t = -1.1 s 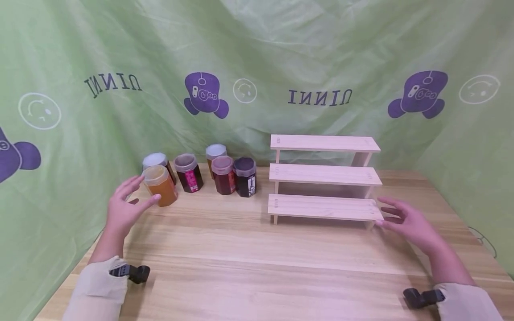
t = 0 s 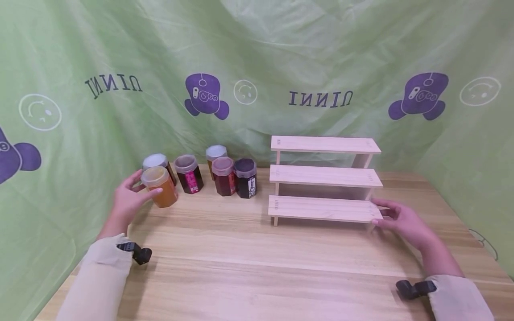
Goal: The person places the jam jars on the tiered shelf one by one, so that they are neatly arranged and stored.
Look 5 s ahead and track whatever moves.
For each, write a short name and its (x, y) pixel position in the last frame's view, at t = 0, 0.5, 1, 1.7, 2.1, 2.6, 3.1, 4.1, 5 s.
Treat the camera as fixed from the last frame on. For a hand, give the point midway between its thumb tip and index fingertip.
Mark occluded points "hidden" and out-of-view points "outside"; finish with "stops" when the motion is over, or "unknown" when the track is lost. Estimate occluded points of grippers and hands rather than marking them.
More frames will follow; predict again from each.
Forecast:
orange jam jar with red label: (160, 187) (160, 187) (161, 190) (166, 189) (173, 188) (185, 187) (196, 185) (217, 177) (239, 173)
left hand: (147, 179) (151, 176) (152, 177) (158, 175) (165, 175) (177, 174) (189, 171) (212, 163) (235, 159)

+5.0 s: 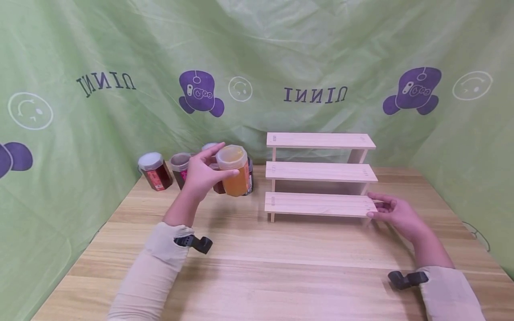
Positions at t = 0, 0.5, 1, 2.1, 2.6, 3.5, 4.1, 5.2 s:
orange jam jar with red label: (234, 170) (244, 166) (260, 163) (298, 149) (320, 140) (327, 127) (327, 126) (336, 120)
left hand: (230, 156) (242, 151) (258, 148) (298, 133) (322, 123) (330, 110) (324, 116) (332, 129)

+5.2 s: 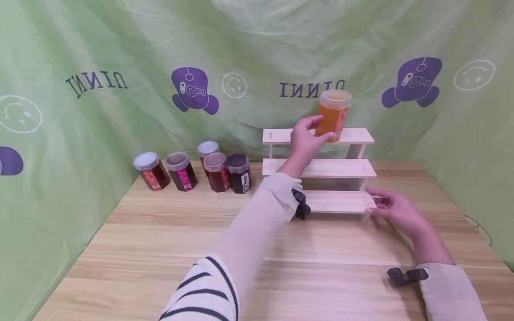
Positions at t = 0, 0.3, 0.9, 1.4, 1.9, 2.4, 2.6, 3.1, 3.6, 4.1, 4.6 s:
left hand: (329, 125) (335, 128) (332, 132) (325, 135) (316, 143) (303, 150) (297, 153) (278, 157) (261, 161) (241, 164) (225, 169)

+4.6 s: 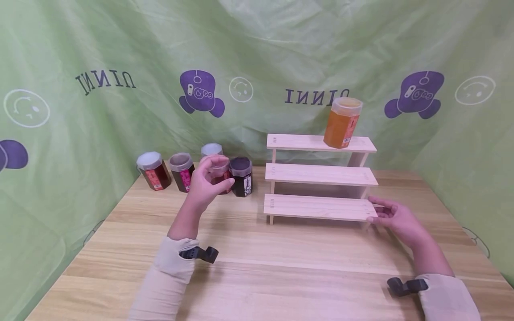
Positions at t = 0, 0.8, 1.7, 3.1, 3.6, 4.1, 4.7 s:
dark red jam jar with pinkish lid: (219, 175) (219, 175) (220, 174) (218, 178) (217, 182) stops
left hand: (230, 171) (215, 172) (214, 168) (216, 169) (213, 174) stops

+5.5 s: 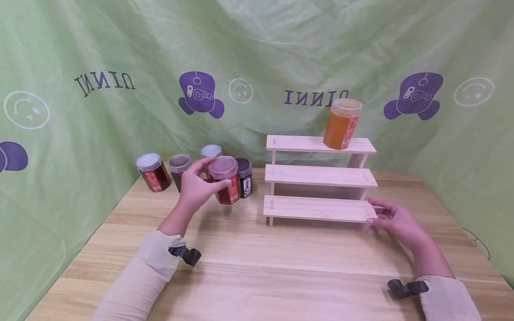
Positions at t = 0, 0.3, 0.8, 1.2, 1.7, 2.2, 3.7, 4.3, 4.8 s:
dark red jam jar with pinkish lid: (225, 180) (230, 178) (239, 172) (244, 168) (253, 162) (262, 156) (285, 137) (288, 130) (290, 125)
left hand: (222, 169) (227, 166) (237, 160) (242, 154) (252, 149) (261, 141) (286, 119) (287, 116) (287, 111)

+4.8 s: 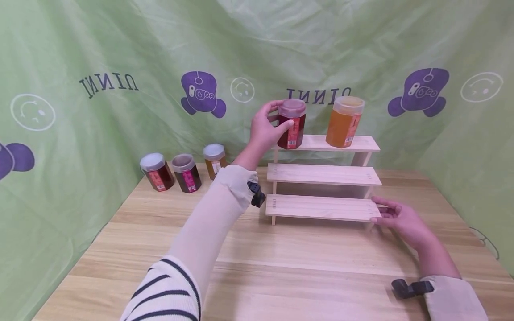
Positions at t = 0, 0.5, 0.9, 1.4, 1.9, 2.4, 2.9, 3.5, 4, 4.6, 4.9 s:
left hand: (289, 110) (287, 109) (283, 117) (278, 123) (271, 128) (261, 135) (253, 140) (244, 149) (239, 158) (235, 167) (234, 170)

